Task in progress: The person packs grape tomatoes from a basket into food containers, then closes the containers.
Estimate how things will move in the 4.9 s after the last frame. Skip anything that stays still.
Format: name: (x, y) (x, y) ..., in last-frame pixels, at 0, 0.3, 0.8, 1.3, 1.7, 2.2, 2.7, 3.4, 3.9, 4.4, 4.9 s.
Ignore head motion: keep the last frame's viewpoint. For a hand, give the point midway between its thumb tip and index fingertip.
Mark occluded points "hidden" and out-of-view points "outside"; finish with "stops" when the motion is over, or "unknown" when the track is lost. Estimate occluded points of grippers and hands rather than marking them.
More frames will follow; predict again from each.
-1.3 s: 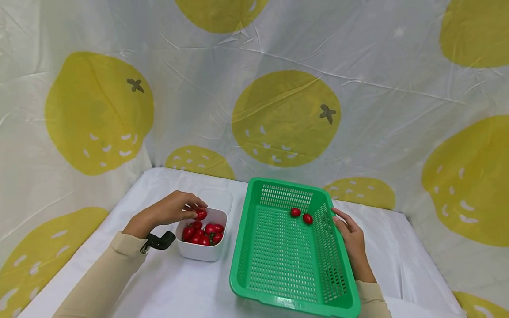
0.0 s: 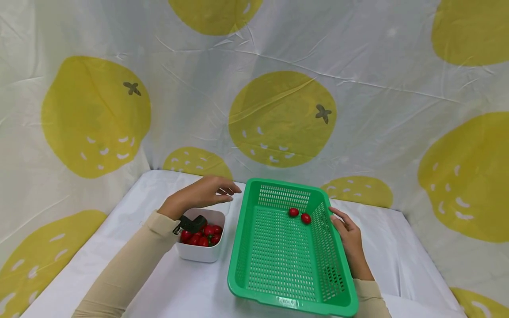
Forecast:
left hand: (240, 198) (260, 195) (282, 193) (295, 195) (303, 197) (310, 201) (305, 208) (303, 212) (302, 217) (301, 220) (299, 222)

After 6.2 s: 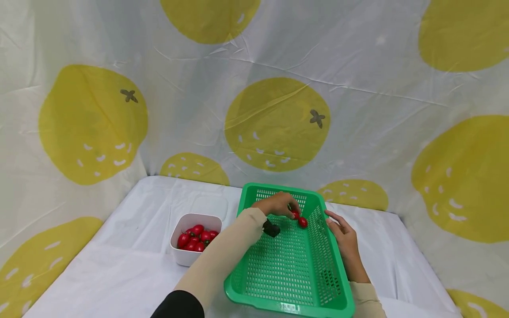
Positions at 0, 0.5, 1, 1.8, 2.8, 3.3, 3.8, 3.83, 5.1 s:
red grape tomato: (295, 216) (291, 208) (275, 200) (242, 198) (214, 213) (210, 218) (215, 233) (215, 233) hidden
left hand: (303, 217) (298, 209) (282, 201) (248, 200) (220, 215) (216, 220) (215, 217) (215, 217) (239, 202)

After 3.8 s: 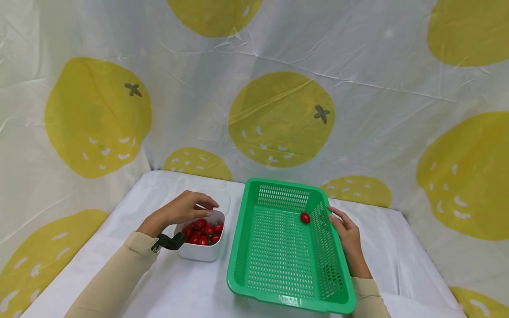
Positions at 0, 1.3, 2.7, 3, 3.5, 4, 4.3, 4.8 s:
left hand: (218, 212) (242, 197) (309, 197) (315, 203) (314, 213) (314, 215) (315, 219) (313, 222)

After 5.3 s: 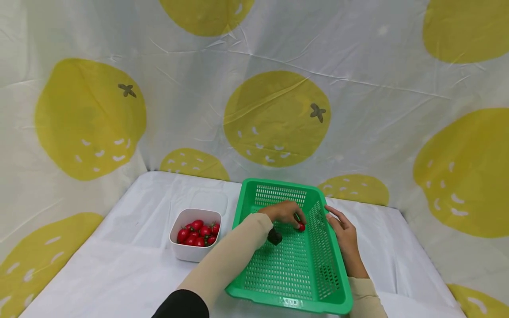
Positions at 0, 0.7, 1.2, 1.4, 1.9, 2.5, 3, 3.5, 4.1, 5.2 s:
red grape tomato: (301, 227) (297, 231) (297, 229) (297, 230) (298, 227) (298, 215) (284, 211) (268, 208) (237, 205) (198, 218)
left hand: (309, 227) (305, 232) (305, 232) (305, 232) (306, 229) (306, 216) (292, 214) (275, 210) (243, 208) (204, 221)

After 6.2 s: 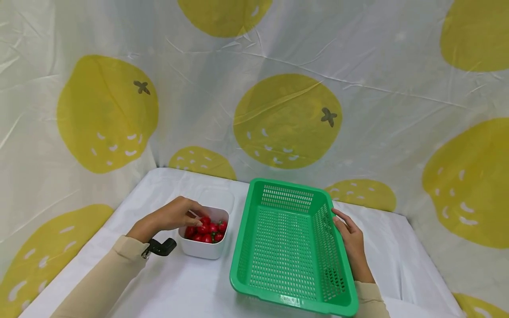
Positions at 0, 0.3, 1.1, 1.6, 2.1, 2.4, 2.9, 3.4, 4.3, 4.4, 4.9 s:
left hand: (209, 223) (209, 221) (208, 220) (205, 210) (200, 192) (198, 180) (196, 167) (202, 164) (204, 174) (204, 175) (203, 178)
right hand: (341, 214) (341, 214) (358, 216) (371, 208) (342, 181) (309, 170) (267, 169) (245, 167) (235, 176) stops

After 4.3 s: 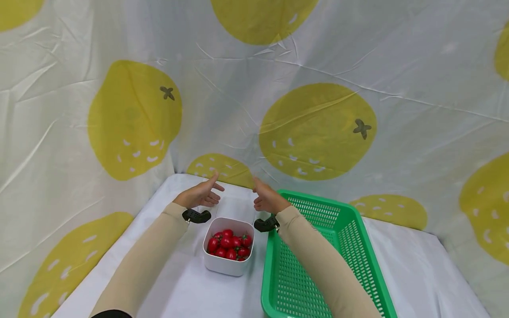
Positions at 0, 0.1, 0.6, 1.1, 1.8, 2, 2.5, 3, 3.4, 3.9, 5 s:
clear plastic lid: (235, 209) (235, 209) (235, 209) (236, 208) (231, 205) (231, 201) (235, 195) (237, 194) (240, 194) (244, 197) (233, 227)
left hand: (226, 183) (226, 183) (225, 187) (226, 189) (219, 184) (219, 181) (221, 175) (227, 175) (228, 177) (230, 186) (218, 228)
right hand: (258, 185) (257, 186) (257, 188) (257, 190) (256, 187) (258, 186) (264, 181) (267, 180) (270, 182) (276, 190) (267, 219)

